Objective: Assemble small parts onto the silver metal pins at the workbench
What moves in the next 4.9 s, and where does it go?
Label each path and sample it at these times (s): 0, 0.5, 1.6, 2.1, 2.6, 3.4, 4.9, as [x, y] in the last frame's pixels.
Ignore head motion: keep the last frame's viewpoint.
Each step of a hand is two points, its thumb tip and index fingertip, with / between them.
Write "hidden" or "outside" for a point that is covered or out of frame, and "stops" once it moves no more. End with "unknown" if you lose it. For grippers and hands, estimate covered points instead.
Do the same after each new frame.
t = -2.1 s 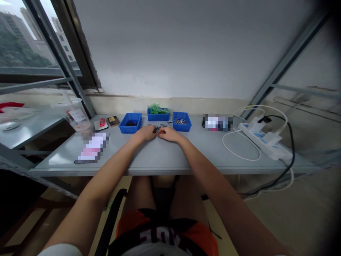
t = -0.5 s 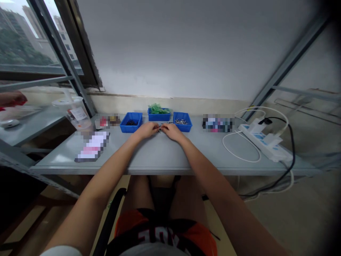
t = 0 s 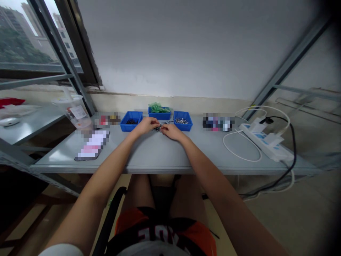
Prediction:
silver metal pin: [160, 124] [162, 125] [162, 124] [161, 123] [162, 122] [159, 119] [163, 115]
left hand: [159, 125]/[159, 127] [161, 126]/[162, 127] [159, 123]/[160, 123] [160, 123]/[160, 123] [161, 123]/[161, 124] [157, 118]/[157, 119] [160, 118]/[161, 119]
right hand: [161, 131]/[160, 132] [160, 128]/[160, 130] [162, 125]/[162, 129] [163, 123]/[162, 124] [163, 122]/[162, 125] [164, 121]/[162, 123] [167, 115]/[165, 115]

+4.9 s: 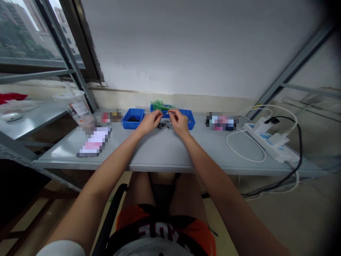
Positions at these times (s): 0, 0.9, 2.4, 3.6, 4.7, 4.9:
silver metal pin: [165, 113] [166, 117] [166, 116] [167, 111] [177, 113] hidden
left hand: [162, 116]/[163, 117] [160, 116]/[160, 116] [165, 120]/[165, 117] [162, 115]/[163, 113] [155, 126]/[155, 125] [153, 127]/[154, 127]
right hand: [170, 113]/[167, 112] [169, 117]/[166, 115] [166, 117]/[164, 114] [171, 112]/[169, 112] [176, 113]/[174, 113] [166, 120]/[166, 121]

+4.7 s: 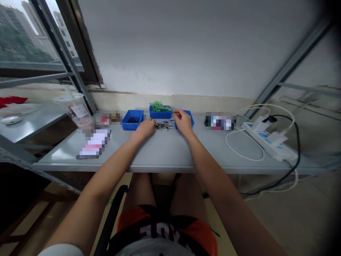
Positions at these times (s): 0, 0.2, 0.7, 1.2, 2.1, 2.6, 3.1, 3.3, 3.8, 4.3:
left hand: [154, 127]/[154, 126] [152, 128]/[153, 128] [152, 126]/[153, 129] [160, 115]/[161, 115] [160, 116]/[161, 116] [162, 117]/[162, 118] [161, 118]/[161, 119] [161, 118]/[162, 119] [160, 116]/[160, 117] [160, 115]/[161, 115]
right hand: [174, 114]/[173, 114] [165, 121]/[165, 121] [163, 126]/[162, 127] [165, 120]/[163, 120] [169, 114]/[165, 115] [169, 114]/[167, 114] [169, 114]/[167, 115] [169, 114]/[167, 116] [168, 116]/[166, 117] [164, 121]/[163, 124]

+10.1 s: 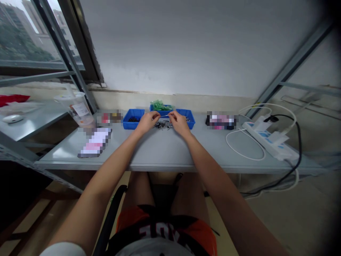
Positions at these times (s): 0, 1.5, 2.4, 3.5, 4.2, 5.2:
silver metal pin: [164, 116] [165, 117] [188, 112] hidden hidden hidden
left hand: [160, 117]/[161, 117] [162, 122]/[162, 123] [158, 128]/[160, 126] [160, 124]/[163, 124] [163, 122]/[164, 122] [163, 120]/[164, 120]
right hand: [169, 115]/[167, 116] [168, 116]/[167, 117] [187, 112]/[187, 109] [163, 125]/[163, 126] [165, 122]/[164, 123] [166, 121]/[164, 123]

